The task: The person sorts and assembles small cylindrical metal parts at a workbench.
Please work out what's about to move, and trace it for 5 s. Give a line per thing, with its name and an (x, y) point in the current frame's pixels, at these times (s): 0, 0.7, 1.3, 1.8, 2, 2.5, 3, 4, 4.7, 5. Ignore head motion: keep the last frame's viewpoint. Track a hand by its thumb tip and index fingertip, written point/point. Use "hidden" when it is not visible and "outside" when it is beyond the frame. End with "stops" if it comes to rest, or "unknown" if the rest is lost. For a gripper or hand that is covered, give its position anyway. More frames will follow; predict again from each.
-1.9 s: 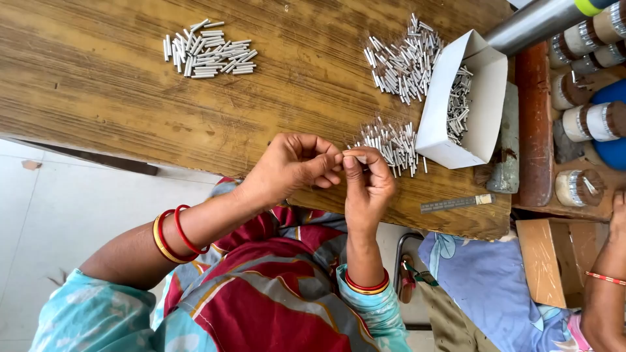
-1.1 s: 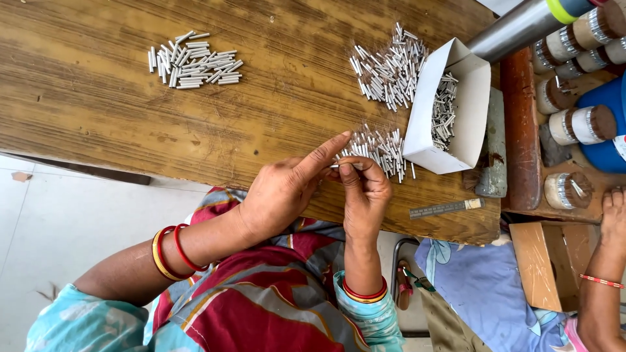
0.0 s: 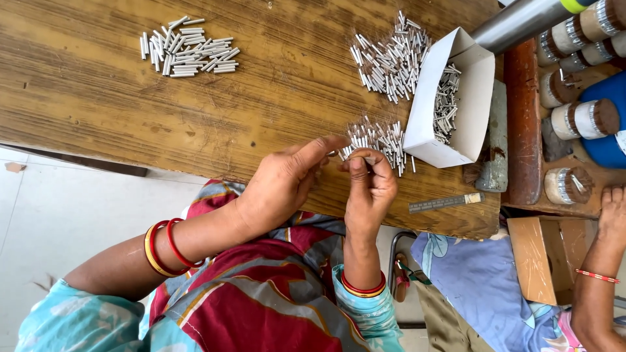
small silver metal tube: (332, 154) (332, 159) (335, 161) (340, 158) (341, 151) (344, 158) hidden hidden hidden hidden
tuft of brown bristles: (363, 159) (350, 159) (348, 160) (350, 157) (344, 155) hidden hidden hidden hidden hidden
left hand: (321, 166)/(338, 149) (315, 171)/(341, 126) (310, 177)/(341, 130) (325, 167)/(337, 116) (329, 158)/(340, 131) (315, 177)/(358, 143) (308, 187)/(315, 157) (305, 178)/(315, 169) (311, 179)/(321, 163) (316, 170)/(320, 158)
right hand: (353, 158)/(351, 156) (343, 159)/(341, 155) (345, 166)/(354, 140) (347, 162)/(346, 154) (342, 164)/(349, 152) (344, 166)/(366, 160) (365, 156)/(382, 141) (321, 178)/(325, 161) (321, 178)/(322, 166) (322, 176)/(326, 156)

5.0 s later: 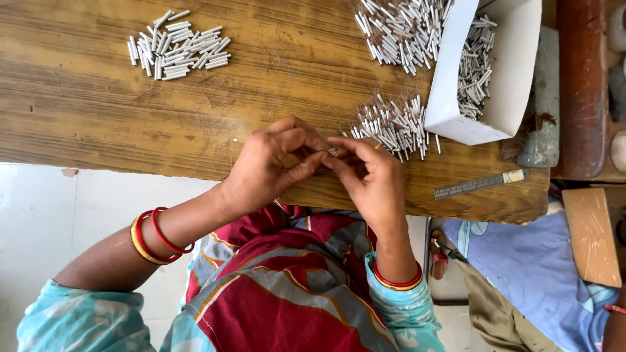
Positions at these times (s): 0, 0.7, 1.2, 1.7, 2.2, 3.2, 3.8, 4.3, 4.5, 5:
tuft of brown bristles: (332, 152) (334, 155) (341, 153) (346, 154) (354, 145) (364, 149) (368, 147) (359, 150) (357, 153) (354, 155)
left hand: (319, 161)/(322, 148) (318, 159)/(329, 162) (317, 150)/(327, 155) (318, 147)/(326, 151) outside (337, 146)/(344, 153) (328, 164)/(350, 112) (325, 165)/(350, 116) (316, 170)/(349, 119) (318, 170)/(349, 118)
right hand: (329, 165)/(332, 143) (335, 164)/(337, 154) (365, 152)/(366, 146) (342, 156)/(345, 152) (348, 149)/(348, 144) (354, 150)/(354, 149) (360, 149)/(356, 146) (353, 150)/(351, 145) (349, 153)/(350, 147) (346, 158)/(352, 140)

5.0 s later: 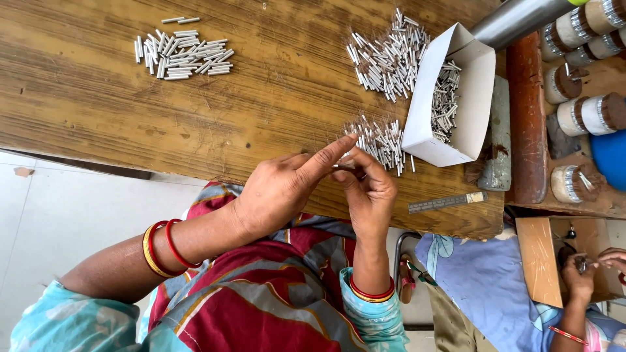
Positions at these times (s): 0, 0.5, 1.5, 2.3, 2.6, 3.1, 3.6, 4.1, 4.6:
small silver metal tube: (337, 166) (340, 164) (349, 162) hidden hidden hidden hidden hidden hidden
tuft of brown bristles: hidden hidden hidden hidden hidden hidden (319, 170) (324, 163) (332, 165)
left hand: (313, 181)/(346, 133) (332, 178)/(341, 123) (321, 177)/(341, 122) (291, 155)/(300, 120) (305, 173)/(313, 163) (304, 179)/(307, 172) (309, 176)/(313, 163) (317, 173)/(322, 157) (321, 170)/(330, 176)
right hand: (339, 171)/(345, 155) (345, 167)/(345, 159) (352, 165)/(372, 159) (383, 156)/(349, 114) (328, 168)/(332, 152) (318, 179)/(322, 164) (320, 177)/(323, 164) (323, 173)/(324, 157) (333, 173)/(336, 167)

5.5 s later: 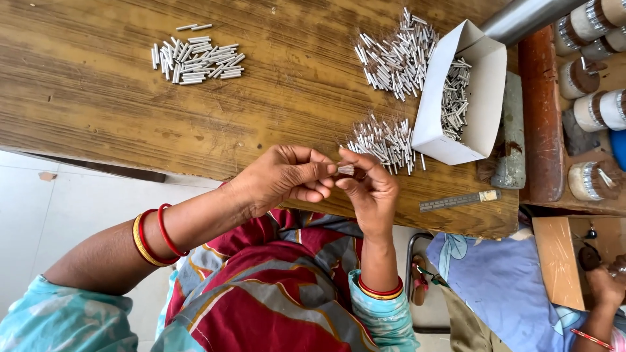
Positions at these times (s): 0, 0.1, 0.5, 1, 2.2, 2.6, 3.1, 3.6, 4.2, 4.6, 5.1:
small silver metal tube: hidden hidden outside hidden (340, 170) (337, 169) (335, 170) (339, 169) (339, 162) (349, 167) (363, 161)
tuft of brown bristles: (345, 170) (345, 171) (349, 167) (368, 161) (362, 165) (359, 165) (351, 169) (354, 167) (344, 164) hidden hidden
left hand: (321, 165)/(329, 170) (322, 166)/(331, 172) (251, 73)/(253, 69) unknown
right hand: (346, 176)/(353, 154) (336, 178)/(343, 159) (341, 168)/(342, 165) (362, 162)/(361, 161) (357, 164)/(353, 162) (351, 164)/(349, 162) (345, 170)/(347, 163) (353, 171)/(355, 158) (346, 170)/(350, 159) (347, 171)/(366, 166) (363, 162)/(386, 155)

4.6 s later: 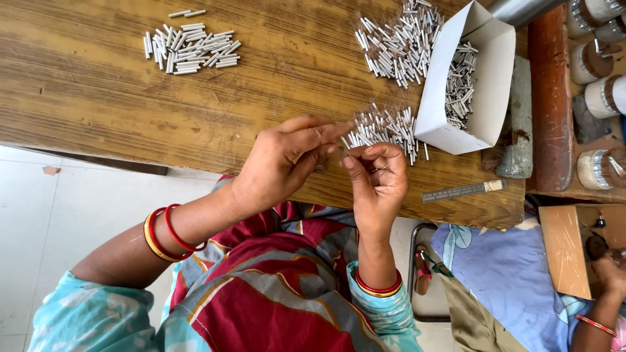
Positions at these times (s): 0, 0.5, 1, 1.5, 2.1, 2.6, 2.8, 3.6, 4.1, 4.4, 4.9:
small silver metal tube: (347, 153) (360, 147) hidden hidden hidden hidden hidden hidden hidden hidden hidden
tuft of brown bristles: hidden hidden hidden hidden hidden (325, 163) (330, 158) (337, 154) (342, 152) (341, 157) (352, 145)
left hand: (327, 155)/(347, 139) (328, 180)/(346, 114) (327, 194)/(331, 146) (320, 159)/(320, 126) (313, 173)/(317, 161) (315, 172)/(321, 157) (319, 167)/(321, 154) (321, 153)/(331, 159) (320, 149)/(328, 154) (322, 153)/(328, 158) (191, 1)/(192, 4)
right hand: (347, 158)/(366, 152) (363, 149)/(386, 141) (384, 151)/(391, 128) (360, 145)/(355, 112) (325, 170)/(329, 157) (326, 170)/(330, 159) (327, 168)/(329, 154) (338, 157)/(338, 152) (375, 157)/(380, 141) (331, 161)/(335, 149) (346, 147)/(347, 143)

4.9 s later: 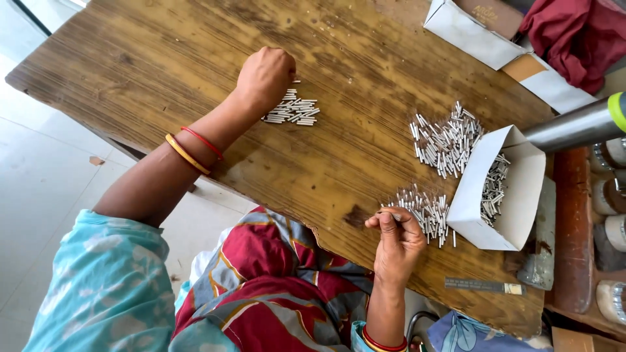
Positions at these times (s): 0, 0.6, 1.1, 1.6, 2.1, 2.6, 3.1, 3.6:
tuft of brown bristles: (391, 215) (404, 219) (395, 219) (400, 217) (394, 218) (387, 220) (389, 214) (383, 218)
left hand: (292, 73)/(292, 75) (365, 195)/(377, 194) (374, 216)/(378, 215) (371, 219)/(401, 186) (363, 220)/(400, 190) (358, 225)/(398, 194) (372, 221)/(397, 183) (373, 216)/(383, 203)
right hand: (386, 216)/(387, 212) (398, 220)/(398, 215) (388, 215)/(387, 214) (395, 217)/(392, 212) (387, 217)/(388, 212) (379, 220)/(385, 214) (387, 219)/(390, 207) (381, 222)/(392, 217)

